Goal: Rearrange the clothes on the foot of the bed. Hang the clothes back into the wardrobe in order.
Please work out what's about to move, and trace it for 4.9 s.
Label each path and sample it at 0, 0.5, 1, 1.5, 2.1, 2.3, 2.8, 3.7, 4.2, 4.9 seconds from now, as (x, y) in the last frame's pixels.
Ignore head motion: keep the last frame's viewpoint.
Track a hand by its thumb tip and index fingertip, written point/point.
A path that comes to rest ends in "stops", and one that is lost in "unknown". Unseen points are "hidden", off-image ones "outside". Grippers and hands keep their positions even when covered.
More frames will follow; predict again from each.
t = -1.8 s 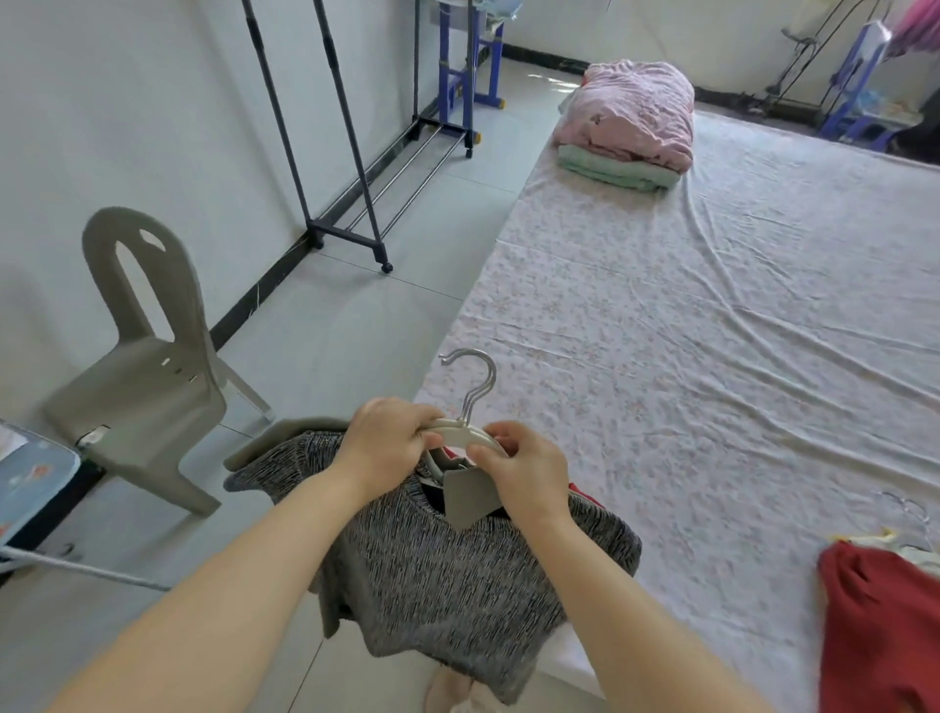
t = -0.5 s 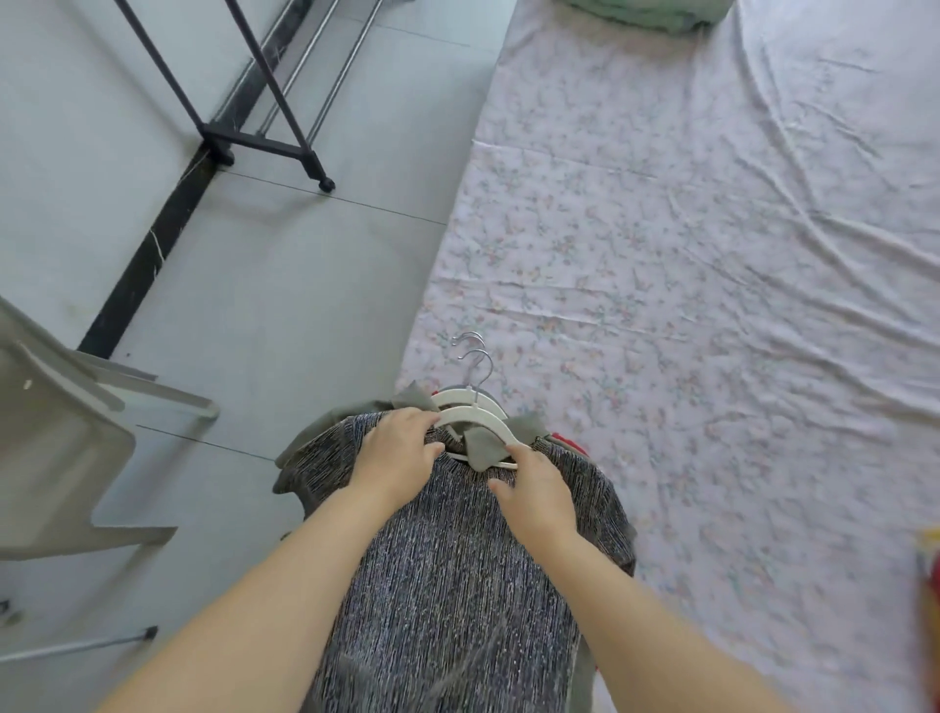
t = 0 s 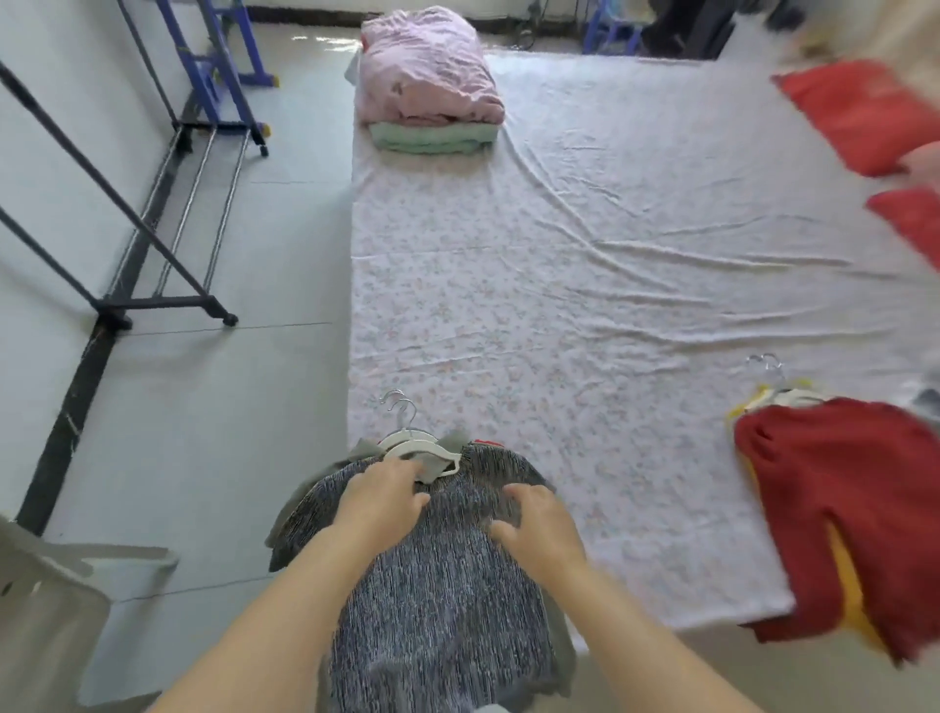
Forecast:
left hand: (429, 485)/(428, 461) (690, 622)/(693, 577) outside outside outside outside outside outside/(933, 367) (932, 389)/(907, 380) outside
right hand: (491, 514)/(505, 478) outside/(821, 696) outside outside outside outside outside outside outside/(938, 377) outside

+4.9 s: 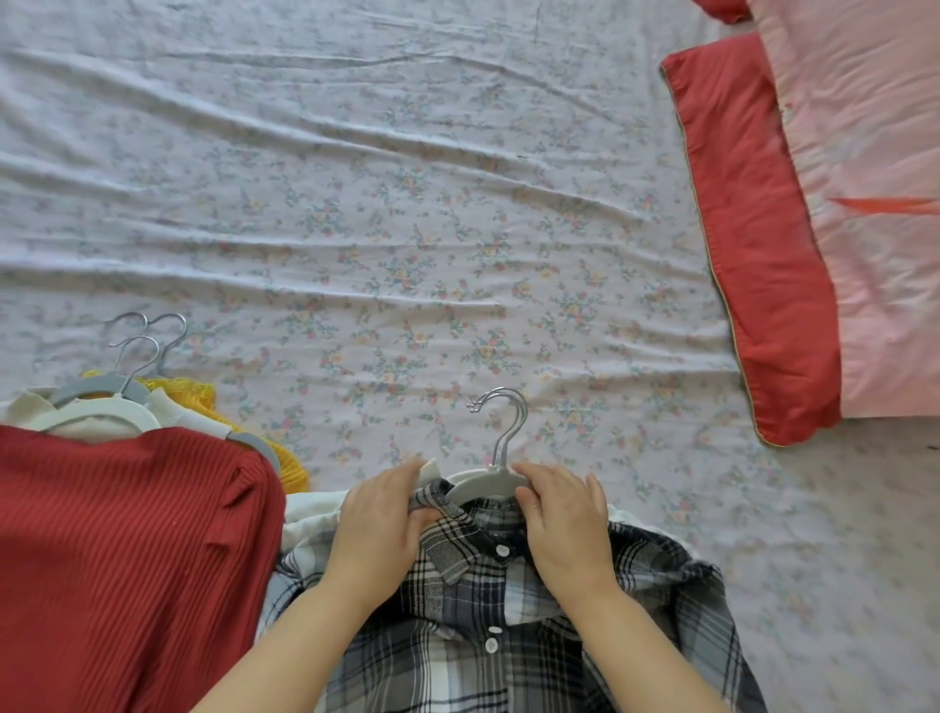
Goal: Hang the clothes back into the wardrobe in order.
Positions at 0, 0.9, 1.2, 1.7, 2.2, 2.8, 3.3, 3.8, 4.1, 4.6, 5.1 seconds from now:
bunch of plaid and white shirts on hangers: (496, 625) outside hidden hidden hidden hidden hidden hidden hidden hidden hidden
left hand: (435, 503)/(421, 454) outside unknown
right hand: (520, 479)/(512, 455) outside unknown

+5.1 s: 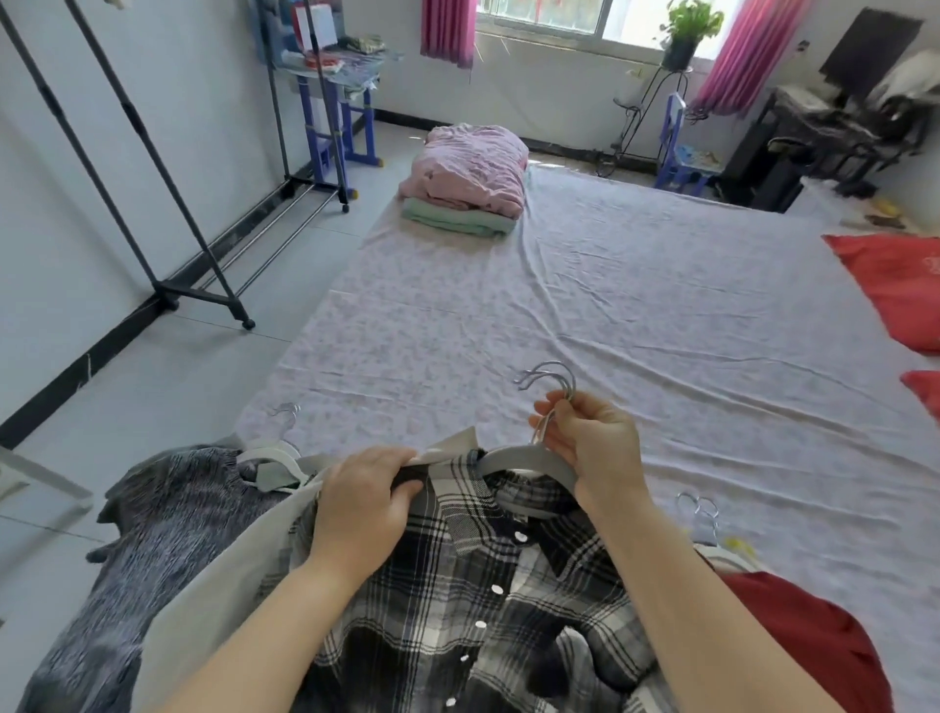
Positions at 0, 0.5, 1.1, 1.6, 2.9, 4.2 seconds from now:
gray marled T-shirt on hanger: (139, 566) (139, 566) (139, 566) (139, 566) (221, 576) outside
bunch of plaid and white shirts on hangers: (477, 610) (468, 578) (461, 575) (461, 575) (461, 575) hidden
left hand: (414, 479)/(414, 449) (442, 464)/(436, 431) (443, 474)/(435, 441) (313, 510)/(307, 474) (152, 517)/(169, 489) unknown
right hand: (555, 403)/(544, 398) (529, 412)/(530, 408) (507, 480)/(514, 467) (425, 501)/(436, 483) (267, 458)/(272, 457) unknown

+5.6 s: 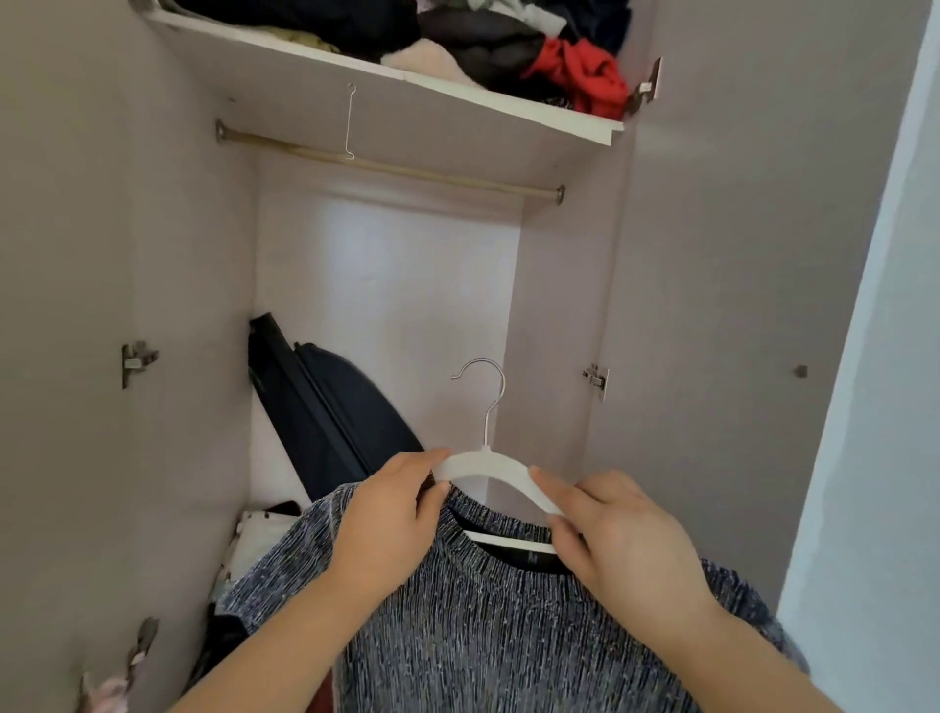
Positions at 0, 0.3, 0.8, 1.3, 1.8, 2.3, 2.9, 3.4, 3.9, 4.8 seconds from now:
gray marled T-shirt on hanger: (485, 647) (488, 459) (518, 342) (537, 299) (541, 306) (536, 313) stops
left hand: (445, 482)/(451, 445) (435, 357)/(435, 329) (439, 275)/(439, 258) (458, 254)/(460, 236) (463, 267)/(466, 250) (435, 308)/(438, 290) (290, 505)/(277, 492) outside outside unknown
right hand: (559, 539)/(541, 485) (535, 389)/(526, 361) (539, 262)/(535, 255) (559, 222)/(557, 217) (556, 238)/(553, 233) (505, 298)/(502, 282) (329, 499)/(318, 486) (238, 675)/(198, 682) outside unknown

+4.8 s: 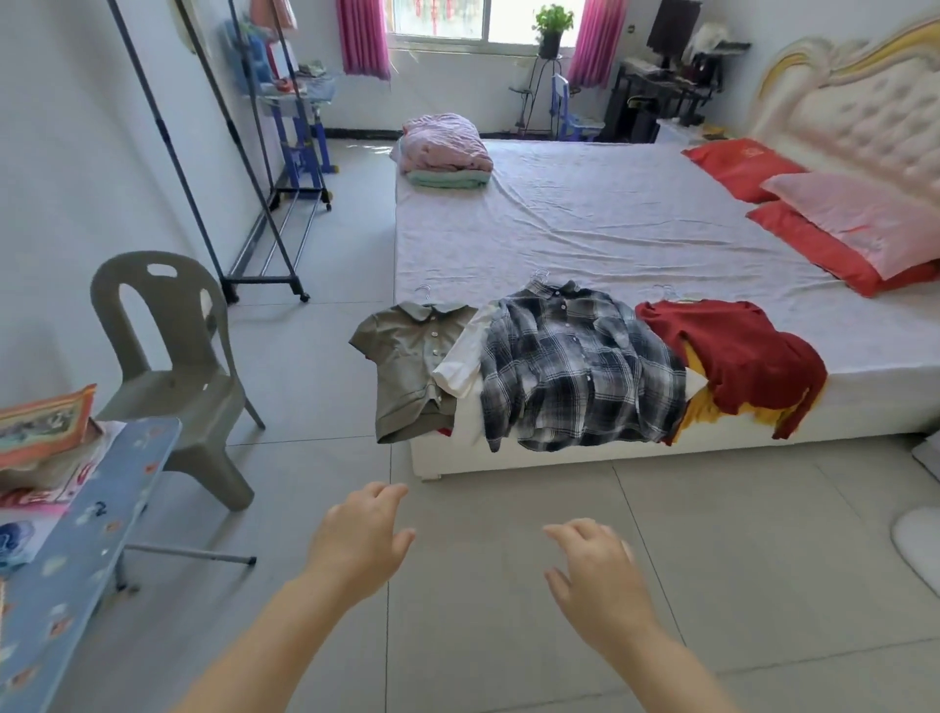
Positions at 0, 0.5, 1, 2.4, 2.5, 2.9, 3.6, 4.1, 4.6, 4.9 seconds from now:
olive button-up shirt on hanger: (411, 368) (411, 368) (411, 368) (428, 349) (423, 338) (381, 340) outside hidden hidden hidden
left hand: (415, 515)/(406, 472) (406, 340)/(398, 323) (395, 271)/(390, 264) (388, 266)/(376, 259) (383, 258)/(368, 247) (352, 299)/(320, 283) unknown
right hand: (542, 553)/(537, 510) (483, 350)/(479, 336) (450, 276)/(449, 268) (429, 277)/(427, 279) (420, 271)/(416, 270) (340, 277)/(347, 265) outside unknown

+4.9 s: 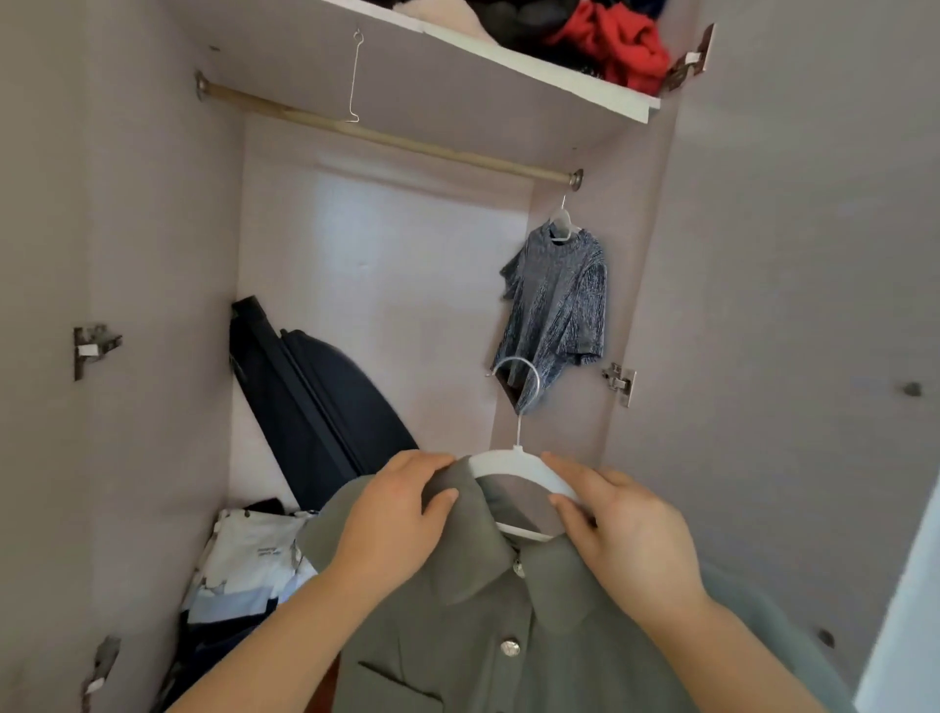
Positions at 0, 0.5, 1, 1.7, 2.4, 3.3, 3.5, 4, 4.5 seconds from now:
olive button-up shirt on hanger: (514, 647) (487, 444) (496, 344) (524, 277) (522, 288) (503, 306) (503, 306) hidden hidden
left hand: (452, 480)/(457, 445) (437, 347)/(437, 320) (435, 267)/(439, 243) (457, 238)/(460, 215) (469, 273)/(472, 251) (424, 292)/(423, 267) (390, 342)/(385, 318) (297, 502)/(278, 482) outside
right hand: (550, 499)/(533, 456) (518, 364)/(512, 339) (520, 276)/(518, 260) (560, 195)/(557, 185) (553, 219)/(555, 213) (507, 250)/(510, 233) (437, 330)/(438, 313) (327, 498)/(322, 481) (228, 692)/(185, 696)

